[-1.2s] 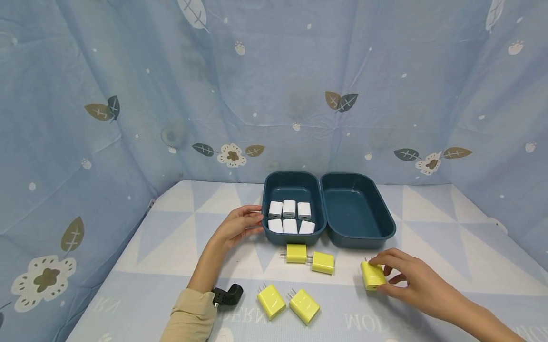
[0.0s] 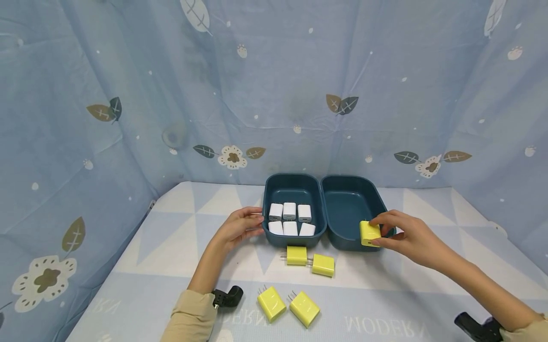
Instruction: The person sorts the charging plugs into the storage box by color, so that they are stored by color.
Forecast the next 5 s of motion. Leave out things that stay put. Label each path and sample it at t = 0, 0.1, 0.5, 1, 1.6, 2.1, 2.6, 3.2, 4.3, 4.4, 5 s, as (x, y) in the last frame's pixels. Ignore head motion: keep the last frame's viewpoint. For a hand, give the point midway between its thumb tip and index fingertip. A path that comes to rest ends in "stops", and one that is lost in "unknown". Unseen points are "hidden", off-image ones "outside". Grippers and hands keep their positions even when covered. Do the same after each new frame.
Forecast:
yellow charging plug: (370, 234) (367, 230) (357, 222) (347, 222) (341, 225) stops
right hand: (369, 236) (366, 233) (355, 224) (347, 224) (341, 228) (342, 226) (341, 227) (328, 257) (319, 267) (320, 269) (323, 277)

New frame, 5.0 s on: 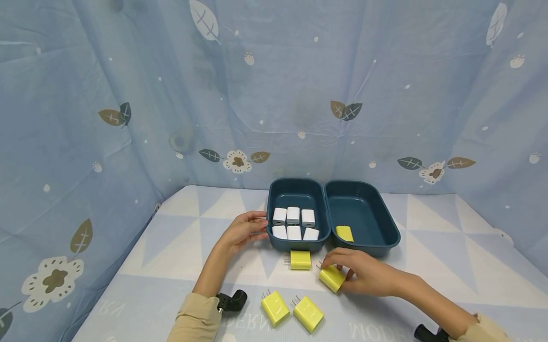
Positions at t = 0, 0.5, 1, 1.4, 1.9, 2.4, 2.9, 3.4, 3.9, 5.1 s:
yellow charging plug: (332, 277) (348, 274) (368, 267) (374, 252) (375, 236) (369, 229) (362, 238) stops
right hand: (327, 281) (343, 276) (363, 269) (371, 255) (373, 239) (366, 231) (362, 232) (357, 233) (341, 244) (303, 318)

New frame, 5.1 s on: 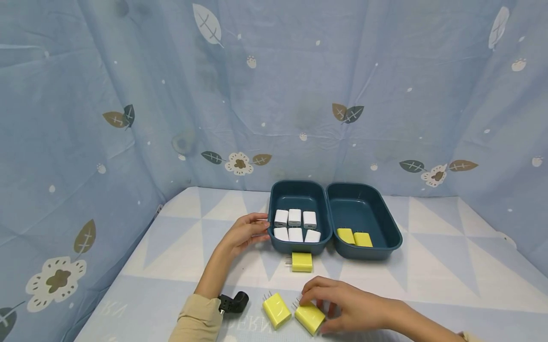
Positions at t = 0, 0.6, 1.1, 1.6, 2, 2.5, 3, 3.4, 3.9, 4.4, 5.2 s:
yellow charging plug: (310, 317) (312, 317) (324, 311) (350, 300) (369, 281) (385, 255) (389, 238) (385, 232) (380, 239) stops
right hand: (305, 320) (306, 319) (318, 312) (345, 301) (365, 283) (383, 258) (387, 242) (384, 234) (385, 232) (374, 238) (300, 298)

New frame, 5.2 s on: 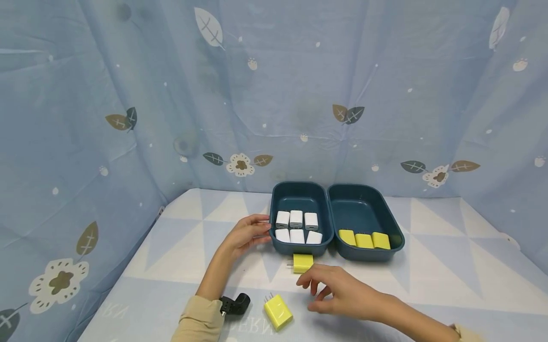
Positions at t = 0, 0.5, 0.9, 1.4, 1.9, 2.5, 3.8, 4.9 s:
yellow charging plug: (278, 312) (278, 312) (279, 314) (290, 313) (307, 300) (331, 272) (352, 226) (341, 221)
right hand: (301, 299) (279, 314) (274, 317) (286, 316) (304, 302) (329, 274) (352, 227) (344, 220)

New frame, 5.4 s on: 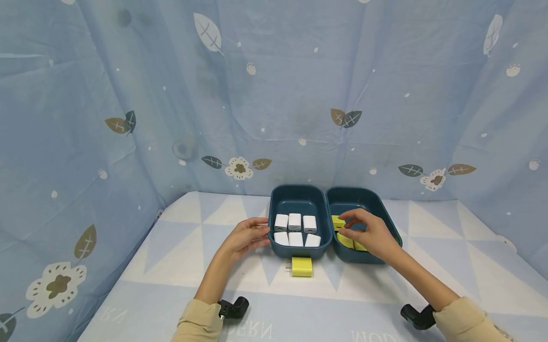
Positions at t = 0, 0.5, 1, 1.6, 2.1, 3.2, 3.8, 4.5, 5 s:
yellow charging plug: (301, 267) (301, 267) (299, 270) (306, 279) (313, 287) (333, 287) (355, 258) (359, 233) (356, 232)
right hand: (338, 227) (307, 268) (298, 274) (302, 282) (306, 291) (327, 291) (350, 261) (355, 235) (352, 234)

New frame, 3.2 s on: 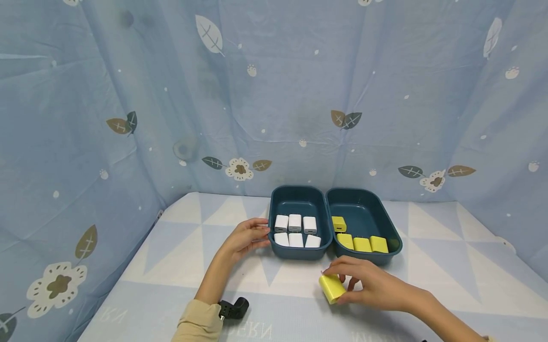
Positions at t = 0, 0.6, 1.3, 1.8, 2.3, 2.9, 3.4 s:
yellow charging plug: (333, 288) (355, 259) (359, 234) (356, 233) (353, 231) (359, 229) (359, 229)
right hand: (327, 291) (350, 262) (355, 236) (352, 235) (351, 230) (357, 225) (359, 226)

